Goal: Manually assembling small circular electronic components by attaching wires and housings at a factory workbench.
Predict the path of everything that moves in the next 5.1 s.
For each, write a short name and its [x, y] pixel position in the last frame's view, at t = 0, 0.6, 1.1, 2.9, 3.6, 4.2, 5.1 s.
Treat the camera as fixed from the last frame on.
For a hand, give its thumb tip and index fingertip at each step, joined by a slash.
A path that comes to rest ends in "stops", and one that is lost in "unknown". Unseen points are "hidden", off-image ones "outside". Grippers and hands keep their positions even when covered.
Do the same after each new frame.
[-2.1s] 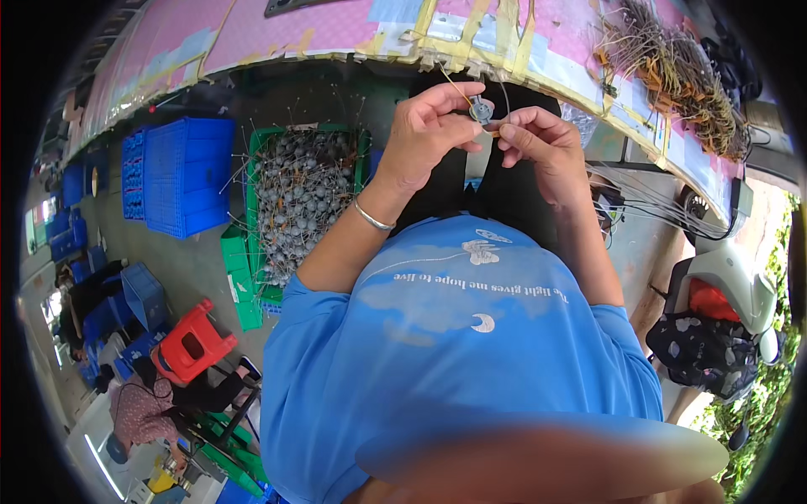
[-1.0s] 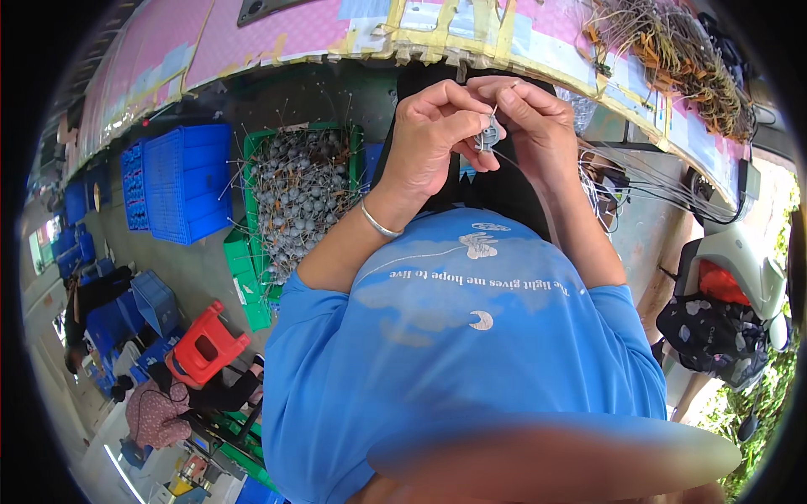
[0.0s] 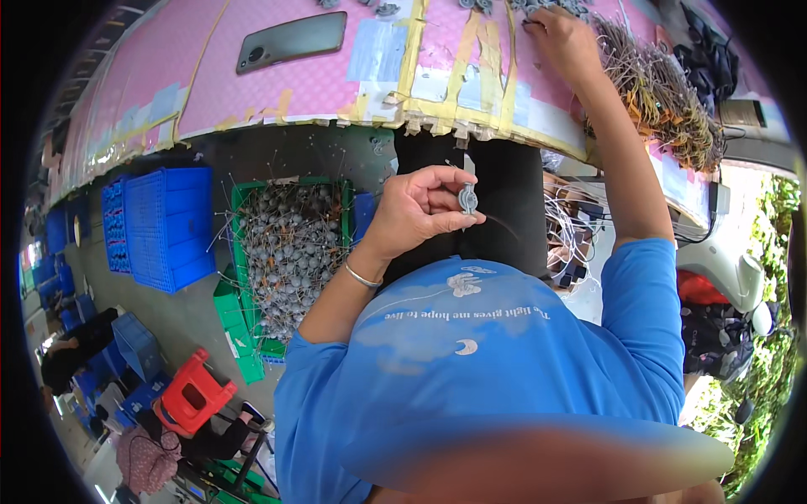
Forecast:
grey round housing base: [468, 199] [452, 173] [453, 187] [475, 198] [381, 233] hidden hidden
thin wire with orange component: [480, 214] hidden hidden [463, 208] [383, 253] hidden hidden
grey domed cap: hidden [473, 163] [462, 183] [477, 195] [380, 230] hidden hidden
left hand: [469, 223]/[472, 183] [464, 192]/[452, 153] [461, 202]/[458, 169] [465, 213]/[461, 193] [364, 251]/[360, 235] [270, 236]/[260, 224] [430, 60]/[424, 42]
right hand: [529, 24]/[526, 17] [484, 178]/[477, 153] [475, 195]/[467, 179] [510, 182]/[499, 168] [417, 205]/[398, 199] [429, 210]/[415, 203] [578, 135]/[580, 125]

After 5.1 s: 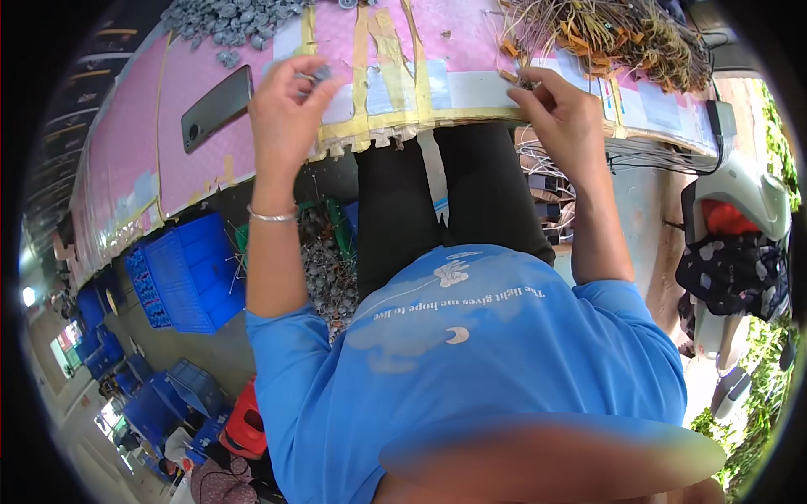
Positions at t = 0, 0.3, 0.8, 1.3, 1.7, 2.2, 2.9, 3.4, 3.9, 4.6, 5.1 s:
grey round housing base: [320, 74] [376, 142] [371, 189] [414, 188] [412, 185] [448, 212] [422, 190] [433, 200] [400, 187] [405, 191] [425, 181]
thin wire with orange component: [514, 78] [477, 90] [454, 167] [424, 208] [430, 213] [442, 227] [447, 205] [459, 220] [430, 201] [371, 167] [443, 191]
grey domed cap: hidden hidden hidden hidden hidden hidden hidden hidden [399, 32] [412, 185] [427, 177]
left hand: [333, 77]/[322, 62] [373, 146]/[368, 123] [370, 193]/[371, 165] [413, 205]/[412, 164] [397, 183]/[406, 161] [434, 205]/[447, 193] [431, 208]/[419, 166] [440, 221]/[431, 180] [412, 204]/[392, 168] [414, 198]/[398, 172] [424, 197]/[414, 160]
right hand: [522, 91]/[522, 79] [477, 89]/[473, 81] [456, 167]/[457, 165] [437, 209]/[442, 204] [442, 216]/[443, 213] [445, 183]/[422, 184] [415, 153]/[405, 152] outside [415, 38]/[417, 29] [424, 191]/[411, 176] [438, 171]/[419, 155]

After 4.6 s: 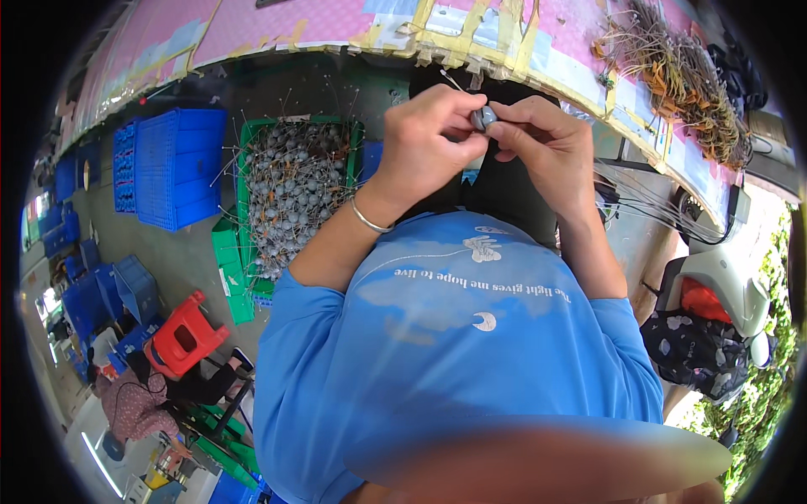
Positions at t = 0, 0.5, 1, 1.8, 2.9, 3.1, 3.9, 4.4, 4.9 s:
grey round housing base: [478, 120] [502, 119] [493, 105] [468, 129] hidden hidden hidden hidden hidden
thin wire with orange component: [456, 84] [514, 135] [502, 83] [464, 166] hidden hidden hidden hidden hidden
grey domed cap: [488, 117] [505, 117] [497, 103] [471, 126] hidden hidden hidden hidden hidden
grey round housing base: hidden hidden hidden hidden hidden hidden outside [467, 63] [481, 95]
thin wire with orange component: hidden hidden hidden hidden hidden hidden hidden [550, 106] [502, 117]
left hand: [481, 131]/[483, 99] [492, 134]/[503, 95] [502, 124]/[492, 81] [458, 143]/[453, 122] [262, 229]/[242, 210] [301, 138]/[280, 114] outside [476, 72]/[478, 52] [482, 107]/[486, 77]
right hand: [497, 128]/[490, 109] [520, 115]/[505, 95] [514, 99]/[493, 89] [485, 139]/[475, 113] [533, 95]/[525, 81] [590, 80]/[606, 76] [628, 104]/[623, 94] [549, 110]/[535, 96] [518, 127]/[510, 117]

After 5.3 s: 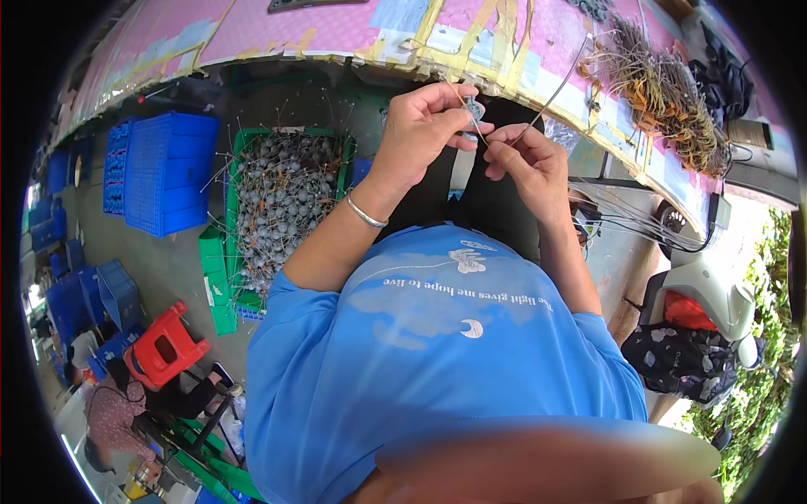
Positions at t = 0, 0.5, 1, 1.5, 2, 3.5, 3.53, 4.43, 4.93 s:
grey round housing base: [473, 111] [498, 143] [496, 141] [483, 128] [479, 137] [466, 126] [466, 127] [482, 115] [470, 146]
thin wire with orange component: [488, 146] [486, 160] [493, 157] [497, 156] [497, 160] [444, 89] [445, 89] [502, 101] [459, 178]
grey domed cap: hidden hidden hidden hidden hidden [475, 124] [476, 124] [486, 112] [472, 143]
left hand: [467, 111]/[476, 92] [488, 133]/[506, 126] [492, 132]/[499, 124] [484, 147]/[489, 107] [479, 154]/[482, 121] [471, 139]/[471, 110] [470, 137]/[471, 110] [480, 130]/[472, 95] [460, 158]/[462, 134]
right hand: [496, 145]/[490, 141] [513, 114]/[494, 104] [510, 107]/[492, 101] [489, 91]/[472, 84] outside [482, 135]/[477, 119] [482, 134]/[478, 118] [500, 117]/[489, 99] [489, 147]/[483, 130]

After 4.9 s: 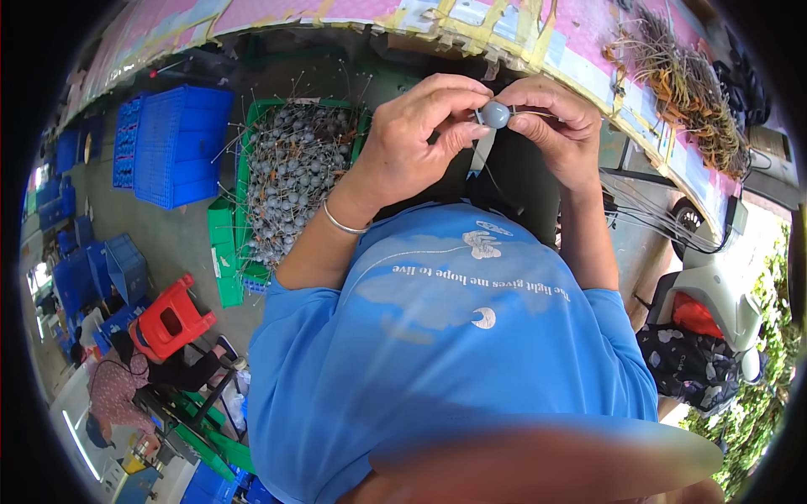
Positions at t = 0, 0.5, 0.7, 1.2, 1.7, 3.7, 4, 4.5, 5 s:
grey round housing base: [493, 116] [361, 149] hidden hidden hidden hidden hidden hidden hidden
thin wire with orange component: [480, 149] [376, 130] hidden hidden hidden hidden hidden hidden hidden
grey domed cap: [496, 113] [361, 146] hidden hidden hidden hidden hidden hidden hidden
grey round housing base: hidden hidden hidden hidden hidden [465, 104] [470, 125] [455, 128] [471, 135]
left hand: [483, 128]/[485, 103] [348, 166]/[342, 150] [265, 235]/[251, 216] outside [301, 437]/[334, 343] [461, 97]/[468, 90] [473, 125]/[479, 116] [454, 130]/[458, 121] [468, 142]/[476, 123]
right hand: [513, 119]/[507, 102] [430, 121]/[411, 103] [436, 125]/[418, 112] [476, 145]/[466, 137] [592, 113]/[586, 98] [571, 41]/[565, 40] [576, 44]/[568, 43] [514, 130]/[514, 126] [660, 51]/[654, 45]

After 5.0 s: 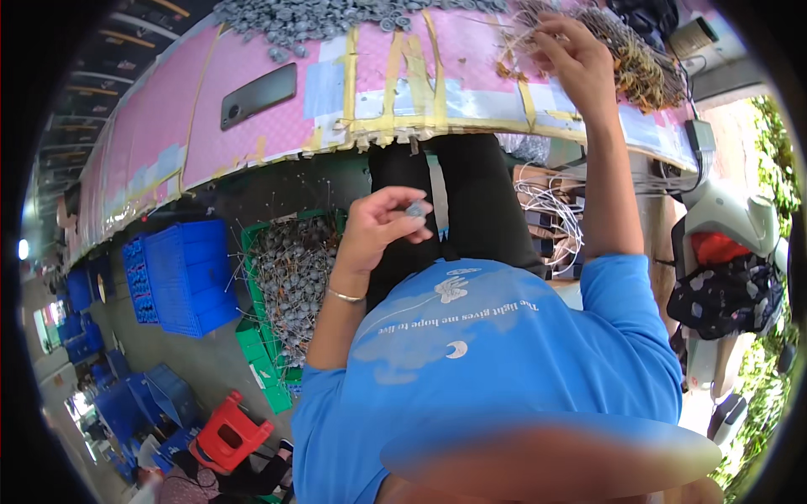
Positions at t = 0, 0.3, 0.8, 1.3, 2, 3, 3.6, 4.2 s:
grey round housing base: [417, 209] [433, 152] [418, 148] [419, 164] [452, 185] [420, 176] [412, 201] [410, 162]
thin wire with orange component: [514, 63] [457, 138] [442, 174] [427, 195] [448, 193] [438, 185] [436, 211] hidden
grey domed cap: hidden hidden hidden hidden hidden hidden [403, 34] [418, 155]
left hand: [416, 218]/[418, 196] [436, 165]/[432, 139] [413, 152]/[415, 129] [402, 161]/[415, 145] [442, 176]/[451, 167] [423, 192]/[417, 159] [422, 215]/[412, 184] [419, 178]/[403, 143]
right hand: [536, 39]/[529, 37] [473, 120]/[465, 127] [455, 160]/[450, 166] [443, 174]/[435, 163] [451, 152]/[442, 157] [407, 18]/[418, 23] [410, 39]/[408, 32] [434, 163]/[420, 139]

